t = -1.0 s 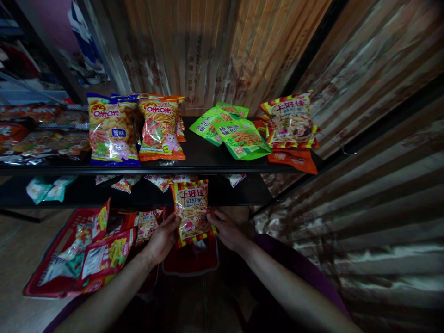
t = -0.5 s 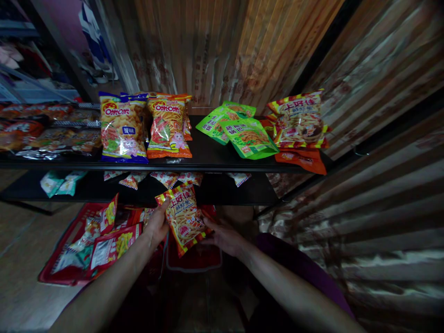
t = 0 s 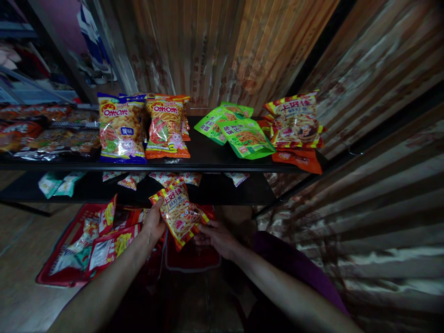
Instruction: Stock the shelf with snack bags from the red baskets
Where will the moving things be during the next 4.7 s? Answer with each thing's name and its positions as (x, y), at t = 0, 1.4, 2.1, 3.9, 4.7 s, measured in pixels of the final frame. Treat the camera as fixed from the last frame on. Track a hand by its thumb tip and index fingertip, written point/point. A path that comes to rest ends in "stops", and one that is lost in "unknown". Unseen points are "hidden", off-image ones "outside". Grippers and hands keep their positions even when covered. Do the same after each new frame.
yellow and red striped prawn cracker bag: (180, 214) (172, 221) (181, 214) (194, 222) (195, 229)
left hand: (166, 198)/(171, 196) (153, 205)/(163, 198) (155, 199)/(167, 193) (188, 218)/(188, 209) (177, 213)/(176, 208)
right hand: (197, 225)/(200, 229) (197, 226)/(195, 227) (189, 238)/(193, 239) (191, 248)/(194, 213) (207, 235)/(201, 216)

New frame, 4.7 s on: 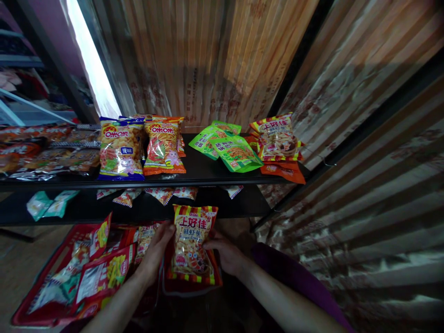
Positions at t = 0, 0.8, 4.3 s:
yellow and red striped prawn cracker bag: (192, 244) (185, 231) (206, 124)
left hand: (174, 228)/(173, 223) (175, 237)/(179, 227) (211, 123)/(203, 120)
right hand: (204, 250)/(198, 230) (198, 242)/(191, 225) (217, 135)/(213, 135)

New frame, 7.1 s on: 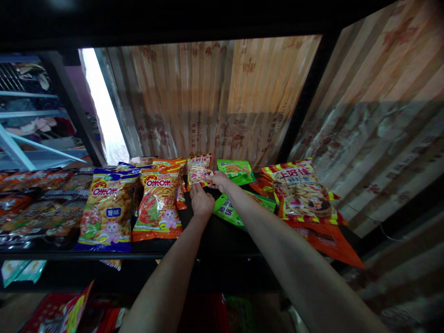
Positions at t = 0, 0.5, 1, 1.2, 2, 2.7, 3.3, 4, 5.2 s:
yellow and red striped prawn cracker bag: (301, 191) (301, 191) (301, 191) (301, 191) (301, 191) (301, 191) (296, 189) (296, 182) (238, 257)
left hand: (206, 194)/(200, 184) (207, 196)/(202, 186) (206, 196)/(201, 186) (207, 196)/(202, 186) (218, 202)/(220, 197) (253, 247)/(251, 231) (241, 263)/(248, 253) (246, 266)/(255, 258) (243, 328)/(220, 261)

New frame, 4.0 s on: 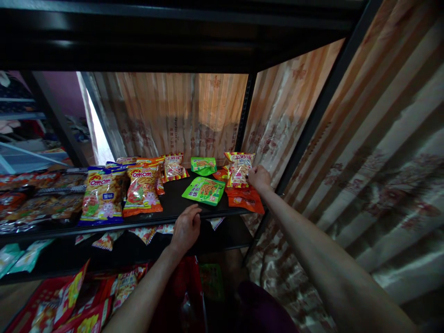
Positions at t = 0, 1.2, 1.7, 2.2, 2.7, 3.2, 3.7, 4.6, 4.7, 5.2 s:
yellow and red striped prawn cracker bag: (239, 169) (195, 213) (186, 215) (181, 218) (176, 213) (178, 219) (171, 227) (174, 232) (173, 236) (176, 244)
left hand: (197, 214)/(203, 211) (187, 232)/(182, 212) (173, 235)/(177, 220) (168, 240)/(172, 228) (164, 235)/(168, 227) (165, 229)/(169, 218) (152, 218)/(160, 214) (153, 216)/(158, 213) (154, 217)/(158, 214) (160, 222)/(161, 220)
right hand: (252, 170)/(251, 171) (187, 181)/(187, 187) (184, 178)/(182, 178) (193, 189)/(194, 191) (196, 201)/(194, 200) (198, 232)/(198, 218) (199, 240)/(194, 233) (195, 257)/(195, 256) (193, 262)/(195, 264) (183, 295)/(188, 282)

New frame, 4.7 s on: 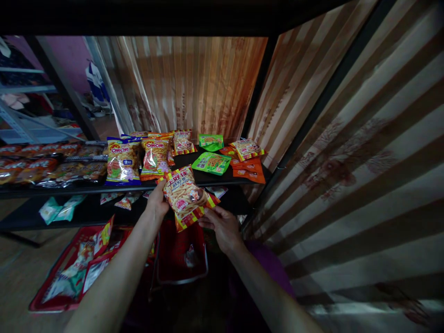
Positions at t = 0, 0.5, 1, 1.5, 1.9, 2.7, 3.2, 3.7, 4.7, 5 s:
yellow and red striped prawn cracker bag: (185, 196) (188, 204) (197, 207) (187, 215) (186, 200) (188, 208) (181, 213) (188, 225) (193, 208) (194, 209)
right hand: (204, 208)/(205, 212) (197, 226)/(199, 222) (203, 230)/(203, 222) (199, 241)/(195, 242) (207, 236)/(204, 238) (213, 235)/(212, 235) (216, 231)/(216, 235) (224, 204)/(215, 200) (212, 178)/(213, 181) (216, 179)/(214, 184)

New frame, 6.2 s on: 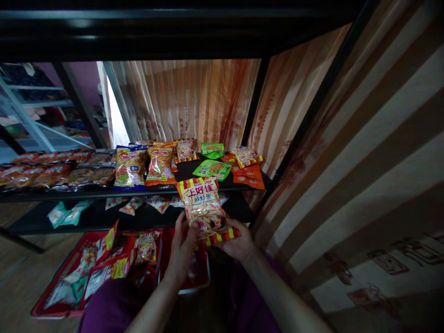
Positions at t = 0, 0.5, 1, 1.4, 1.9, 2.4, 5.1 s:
yellow and red striped prawn cracker bag: (204, 211) (200, 191) (193, 148) (190, 149) (189, 151) stops
left hand: (194, 223)/(188, 212) (197, 200)/(188, 190) (188, 156)/(181, 148) (186, 152)/(180, 146) (186, 157)/(181, 150) (187, 158)/(182, 152) (193, 234)/(195, 233)
right hand: (223, 220)/(212, 218) (211, 202)/(210, 186) (196, 159)/(202, 145) (192, 156)/(198, 146) (192, 158)/(197, 148) (193, 159)/(198, 151) (248, 154)/(250, 153)

